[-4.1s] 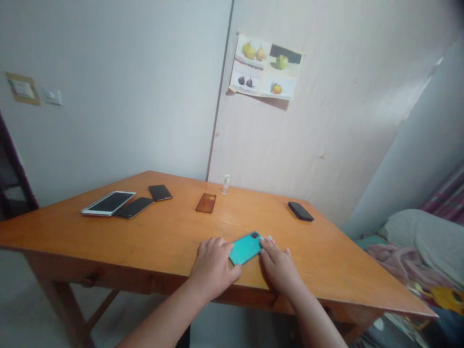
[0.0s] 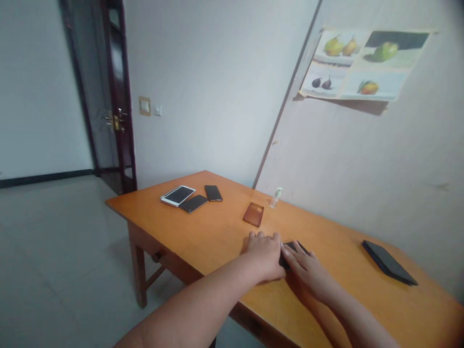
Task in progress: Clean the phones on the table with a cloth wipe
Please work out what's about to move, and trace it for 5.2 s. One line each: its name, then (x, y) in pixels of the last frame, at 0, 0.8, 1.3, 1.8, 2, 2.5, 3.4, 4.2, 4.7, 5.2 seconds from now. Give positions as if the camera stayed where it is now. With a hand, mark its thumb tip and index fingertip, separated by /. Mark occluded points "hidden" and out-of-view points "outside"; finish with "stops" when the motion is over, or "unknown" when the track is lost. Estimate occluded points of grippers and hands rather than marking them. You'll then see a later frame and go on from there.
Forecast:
teal-backed smartphone: (291, 253) (282, 253) stops
small white cloth wipe: (285, 247) (278, 246) hidden hidden hidden hidden hidden (249, 256) stops
left hand: (282, 272)/(278, 247) (277, 264)/(275, 230) (268, 267)/(259, 262) outside outside unknown

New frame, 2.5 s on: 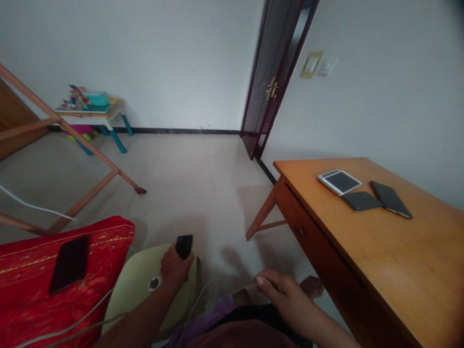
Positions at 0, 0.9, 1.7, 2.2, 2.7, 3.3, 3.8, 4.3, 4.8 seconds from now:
black smartphone with working display: (194, 254) (267, 260) (270, 266) (272, 266) (271, 260) (271, 255) (273, 252) (273, 250) (268, 253)
right hand: (259, 279)/(261, 294) (257, 301)/(250, 276) (274, 305)/(258, 284) (284, 255)/(278, 268) (282, 261)/(270, 269) (279, 271)/(266, 267) (282, 269)/(268, 262) (275, 266)/(266, 262) (276, 267)/(263, 261)

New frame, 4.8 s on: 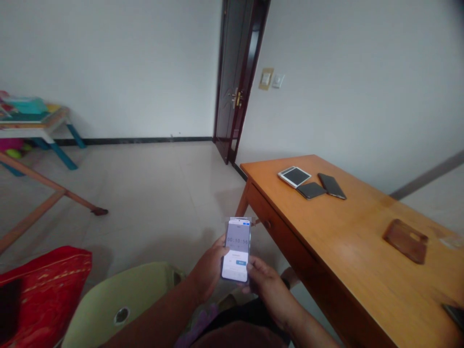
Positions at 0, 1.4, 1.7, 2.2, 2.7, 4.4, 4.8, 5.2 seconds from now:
left hand: (235, 251)/(240, 236) (235, 243)/(246, 239) (232, 241)/(246, 242) (233, 240)/(246, 238) (238, 241)/(249, 237) unknown
right hand: (248, 263)/(238, 260) (243, 264)/(240, 266) (246, 263)/(237, 264) (247, 268)/(239, 264) (247, 263)/(245, 267) (257, 254)/(250, 257) (261, 255)/(250, 257) (256, 269)/(244, 260)

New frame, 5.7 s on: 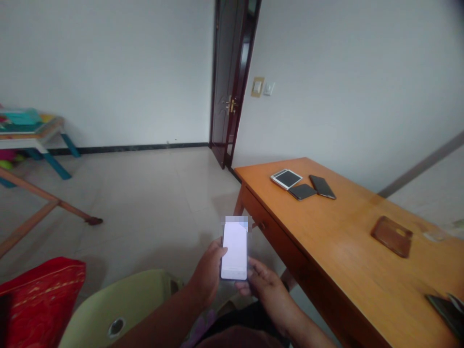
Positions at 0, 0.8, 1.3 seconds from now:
black smartphone with working display: (235, 249) (212, 251) (148, 273)
left hand: (230, 250)/(232, 240) (221, 269)/(205, 247) (158, 287)/(135, 280)
right hand: (248, 268)/(239, 260) (231, 284)/(229, 269) (241, 283)/(237, 280)

